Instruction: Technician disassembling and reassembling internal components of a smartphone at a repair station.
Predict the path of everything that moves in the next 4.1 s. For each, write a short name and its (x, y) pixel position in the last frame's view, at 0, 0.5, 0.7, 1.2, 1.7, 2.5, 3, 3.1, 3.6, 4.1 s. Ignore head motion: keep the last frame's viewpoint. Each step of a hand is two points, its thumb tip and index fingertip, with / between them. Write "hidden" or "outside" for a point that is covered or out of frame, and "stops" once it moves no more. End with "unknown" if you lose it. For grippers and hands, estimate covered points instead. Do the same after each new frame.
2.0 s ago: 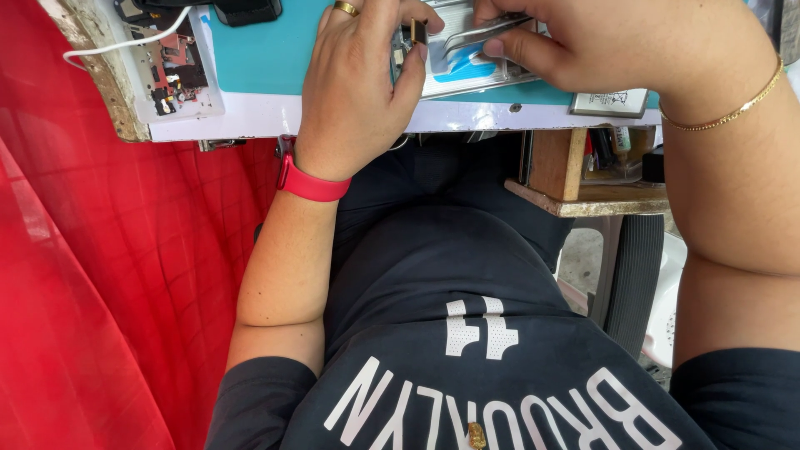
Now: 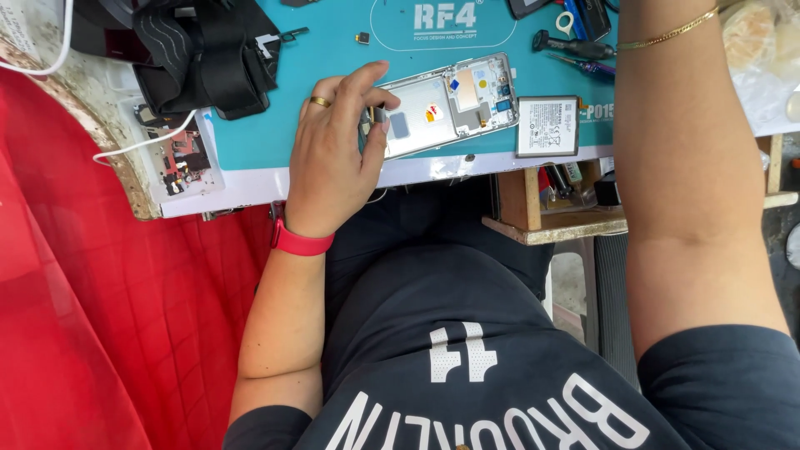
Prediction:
white phone battery: (548, 126) (548, 126) (548, 126) (548, 126) (550, 130) (429, 114) (414, 120) stops
curved metal tweezers: hidden hidden hidden (591, 94) hidden hidden (611, 101) stops
left hand: (380, 124)/(381, 70) (380, 126)/(385, 67) (377, 126)/(385, 68) (382, 126)/(382, 67) (412, 160)/(391, 64) (407, 159)/(383, 62) (407, 159)/(382, 63) (407, 159)/(383, 63) (417, 166)/(388, 63) (426, 163)/(415, 76)

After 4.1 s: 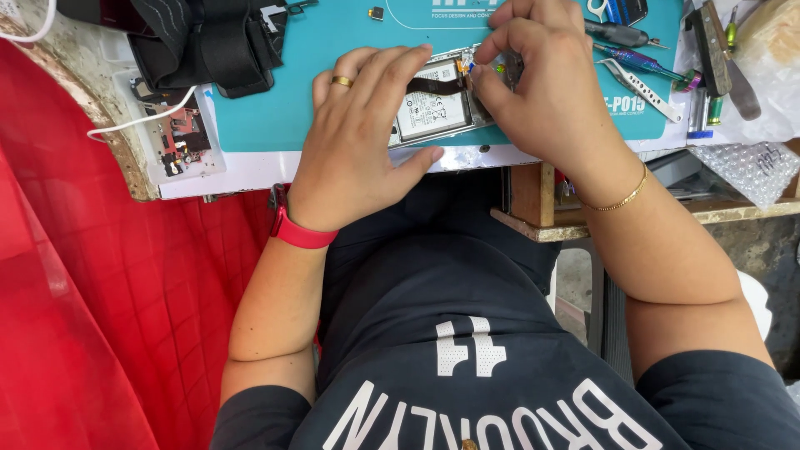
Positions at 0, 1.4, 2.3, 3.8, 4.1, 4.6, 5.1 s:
silver smartphone chassis: (460, 96) (463, 90) (488, 96) (477, 102) (477, 102) (479, 106) (484, 119)
white phone battery: (432, 101) (435, 99) (458, 105) (446, 106) (447, 108) (450, 111) (448, 122)
small clear film with blue tab: hidden hidden hidden (516, 83) (517, 86) (526, 81) (587, 93)
left hand: (439, 150)/(432, 55) (423, 51)/(438, 48) (452, 127)/(451, 96) (460, 150)/(438, 52) (461, 147)/(440, 57) (461, 156)/(444, 61) (469, 172)/(427, 62)
right hand: (484, 70)/(483, 65) (493, 52)/(490, 54) (517, 89)/(517, 95) (520, 76)/(519, 83) (519, 83)/(520, 86) (531, 77)/(534, 81) (596, 94)/(578, 101)

